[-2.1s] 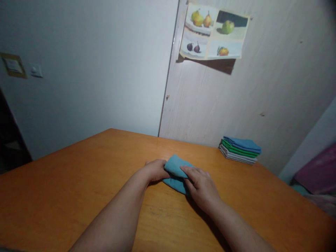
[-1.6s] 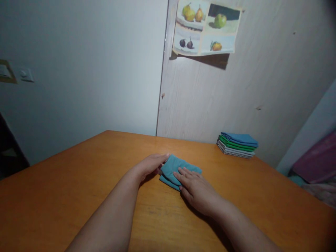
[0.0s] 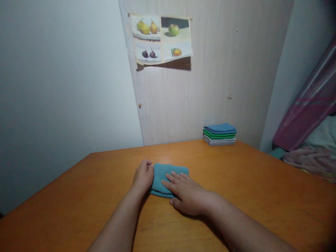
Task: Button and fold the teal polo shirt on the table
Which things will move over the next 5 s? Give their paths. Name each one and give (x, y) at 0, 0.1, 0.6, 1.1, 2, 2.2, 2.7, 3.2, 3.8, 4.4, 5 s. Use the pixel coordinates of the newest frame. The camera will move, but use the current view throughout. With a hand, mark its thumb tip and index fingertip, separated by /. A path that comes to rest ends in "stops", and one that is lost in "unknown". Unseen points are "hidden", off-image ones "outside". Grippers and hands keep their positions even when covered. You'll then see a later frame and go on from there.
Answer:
teal polo shirt: (169, 178) (169, 177) (172, 180) (170, 178) (170, 179) (169, 178) (171, 172) (170, 168) (167, 188) outside hidden
left hand: (153, 165)/(153, 166) (154, 162)/(157, 159) (170, 178)/(167, 167) (183, 204)/(181, 174) (178, 199)/(180, 173) (177, 197)/(179, 171) (172, 179)/(178, 170) (174, 177)/(175, 161) (168, 177)/(171, 163) outside unknown
right hand: (172, 204)/(163, 182) (173, 204)/(163, 183) (188, 161)/(187, 168) (192, 167)/(191, 168) (185, 177)/(177, 170) (185, 176)/(178, 171) (186, 170)/(184, 166) unknown

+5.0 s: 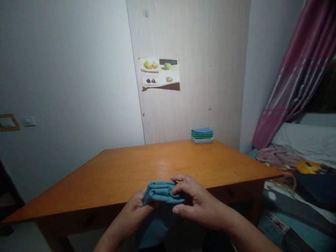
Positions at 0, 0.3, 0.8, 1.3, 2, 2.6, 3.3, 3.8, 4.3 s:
teal polo shirt: (159, 210) (158, 213) (162, 216) (166, 218) (177, 217) (187, 200) (186, 199) (184, 206) (183, 214)
left hand: (159, 201)/(167, 191) (155, 200)/(162, 191) (159, 205)/(166, 193) (174, 207)/(179, 200) (174, 198)/(179, 197) (169, 196)/(170, 199) (170, 189)/(171, 186) (172, 188)/(171, 189) (183, 198)/(183, 197)
right hand: (176, 214)/(174, 200) (178, 208)/(177, 206) (178, 209)/(176, 195) (176, 211)/(172, 184) (184, 195)/(183, 191) (198, 177)/(195, 175) (197, 177)/(194, 177) (197, 186)/(197, 187) (189, 213)/(183, 190)

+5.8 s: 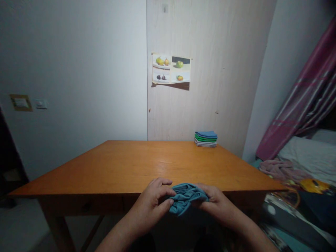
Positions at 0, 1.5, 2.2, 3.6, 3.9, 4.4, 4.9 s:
teal polo shirt: (187, 198) (190, 205) (194, 205) (191, 203) (191, 203) (192, 205) (195, 208)
left hand: (172, 202)/(177, 201) (171, 191)/(175, 192) (172, 194)/(169, 193) (176, 193)/(173, 196) (174, 190)/(175, 193) (175, 192)/(172, 197) (170, 190)/(171, 191)
right hand: (193, 204)/(187, 200) (194, 198)/(187, 193) (195, 192)/(189, 189) (191, 190)/(188, 189) (190, 189)/(187, 189) (192, 193)/(188, 192) (199, 193)/(190, 188)

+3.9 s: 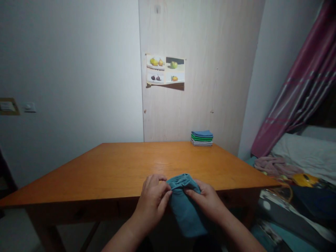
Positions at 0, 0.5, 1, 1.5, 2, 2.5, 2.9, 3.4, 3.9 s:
teal polo shirt: (187, 204) (188, 206) (191, 210) (195, 212) (195, 211) (185, 197) (182, 194) (179, 188) (174, 172)
left hand: (170, 192)/(171, 195) (172, 195)/(168, 199) (166, 192)/(167, 193) (169, 195)/(170, 198) (170, 199)/(166, 200) (188, 208)/(180, 176) (182, 191)/(175, 194) (171, 178)/(167, 178) (163, 180)/(165, 174)
right hand: (186, 191)/(184, 190) (188, 194)/(185, 194) (194, 194)/(187, 189) (198, 194)/(188, 189) (197, 198)/(187, 192) (184, 199)/(186, 198) (183, 206)/(188, 201) (196, 189)/(191, 184) (189, 182)/(180, 172)

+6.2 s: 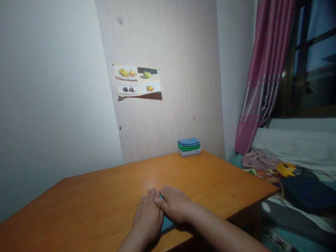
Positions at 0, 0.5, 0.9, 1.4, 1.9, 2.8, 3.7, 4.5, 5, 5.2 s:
left hand: (162, 205)/(160, 193) (160, 214)/(158, 197) (164, 213)/(160, 198) (166, 210)/(162, 195) (166, 207)/(162, 194) (163, 207)/(159, 196) (155, 215)/(156, 202) (161, 220)/(153, 203) stops
right hand: (155, 201)/(159, 194) (157, 207)/(160, 193) (157, 212)/(161, 197) (159, 207)/(161, 194) (159, 206)/(161, 194) (161, 204)/(162, 194) (155, 224)/(157, 201) (158, 223)/(156, 200) (156, 225)/(155, 200) (160, 230)/(160, 201)

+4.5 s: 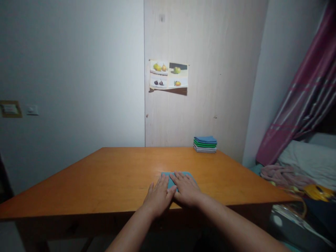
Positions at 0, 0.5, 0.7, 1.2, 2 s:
left hand: (175, 188)/(168, 177) (174, 188)/(167, 177) (173, 188)/(166, 177) (171, 189)/(165, 176) (163, 188)/(167, 178)
right hand: (171, 190)/(171, 176) (170, 190)/(170, 175) (173, 193)/(174, 177) (202, 175)/(197, 173) (198, 187)/(192, 173)

